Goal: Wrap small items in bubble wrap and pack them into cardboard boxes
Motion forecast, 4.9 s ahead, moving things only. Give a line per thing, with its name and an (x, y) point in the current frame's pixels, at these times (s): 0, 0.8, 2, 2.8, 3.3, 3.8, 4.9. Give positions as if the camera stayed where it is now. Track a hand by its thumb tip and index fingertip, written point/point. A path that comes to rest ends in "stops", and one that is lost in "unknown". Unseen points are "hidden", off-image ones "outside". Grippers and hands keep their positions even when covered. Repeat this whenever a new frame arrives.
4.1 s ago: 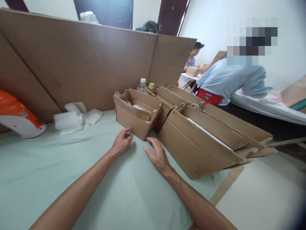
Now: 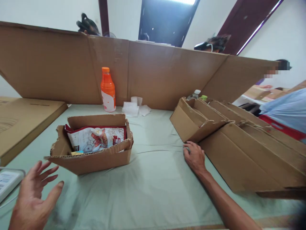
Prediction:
open cardboard box with red-and-white snack bag: (93, 148) (106, 134) (108, 133) stops
clear bubble wrap piece: hidden hidden (148, 140) (151, 155) (152, 156) (150, 174) (151, 160)
left hand: (65, 180)/(41, 160) (100, 152)/(91, 145) (100, 153)/(93, 150) (129, 181)/(126, 168) (149, 171)/(149, 159) (151, 171)/(145, 162) (142, 166)/(136, 158)
right hand: (184, 148)/(182, 147) (143, 145)/(139, 141) (160, 149)/(157, 150) (153, 183)/(144, 175) (158, 175)/(150, 169) (163, 163)/(155, 156) (163, 161)/(158, 154)

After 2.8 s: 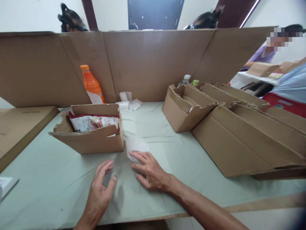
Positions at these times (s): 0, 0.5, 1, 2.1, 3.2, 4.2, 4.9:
clear bubble wrap piece: (137, 148) (138, 149) (136, 166) (137, 153) stops
left hand: (113, 175)/(112, 163) (136, 164)/(136, 152) (134, 163)/(132, 156) (127, 160)/(125, 152) (128, 170)/(133, 161) (128, 161)/(130, 164) (129, 159)/(130, 158)
right hand: (139, 175)/(130, 168) (145, 167)/(135, 162) (151, 154)/(142, 148) (150, 152)/(145, 146) (145, 164)/(141, 163) (145, 159)/(146, 159) (145, 162)/(143, 157)

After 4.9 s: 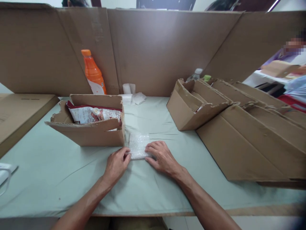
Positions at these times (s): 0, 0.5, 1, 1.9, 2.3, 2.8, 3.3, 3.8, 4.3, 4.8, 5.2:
open cardboard box with red-and-white snack bag: (90, 124) (90, 124) (90, 124) (90, 124) (90, 124) (90, 124) (90, 124) (90, 124) (90, 124) (90, 124) (96, 124)
clear bubble wrap piece: (139, 147) (139, 147) (140, 148) (141, 151) (141, 151) (140, 152) (135, 163) (127, 168) (123, 171) (127, 136) (99, 108)
left hand: (129, 154)/(131, 153) (131, 157)/(133, 155) (129, 154)/(131, 154) (131, 160)/(134, 151) (131, 160)/(135, 152) (131, 161)/(128, 143) (127, 165)/(133, 157) (120, 163)/(125, 159) (119, 165)/(123, 161) (85, 148)/(80, 132) (72, 137)/(78, 134)
right hand: (146, 158)/(145, 154) (148, 156)/(146, 155) (150, 155)/(146, 150) (150, 156)/(150, 157) (148, 154)/(146, 143) (148, 154)/(147, 148) (138, 168)/(133, 150) (128, 172)/(122, 162) (126, 175)/(121, 168) (129, 138)/(125, 132) (102, 105)/(99, 105)

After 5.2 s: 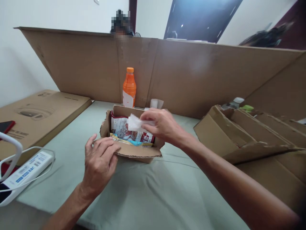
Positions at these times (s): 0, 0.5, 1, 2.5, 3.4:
open cardboard box with red-and-white snack bag: (132, 139) (132, 139) (130, 136) (295, 221) (295, 221)
clear bubble wrap piece: (138, 124) (126, 135) (128, 133) hidden hidden
left hand: (113, 150)/(120, 148) (113, 148)/(118, 139) (111, 147)/(105, 135) outside/(235, 212) outside
right hand: (144, 123)/(141, 122) (130, 131)/(129, 133) (155, 152)/(152, 141) outside outside

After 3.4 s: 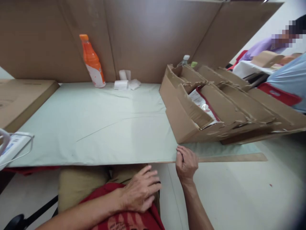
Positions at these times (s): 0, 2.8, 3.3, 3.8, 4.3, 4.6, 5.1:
clear bubble wrap piece: hidden hidden (187, 114) (160, 116) (153, 119) (151, 121) (170, 119)
left hand: (153, 198)/(162, 188) (171, 148)/(172, 148) (200, 103)/(190, 98) (166, 112)/(161, 110) (155, 115)/(151, 112) (153, 118)/(151, 116) (184, 118)/(178, 111)

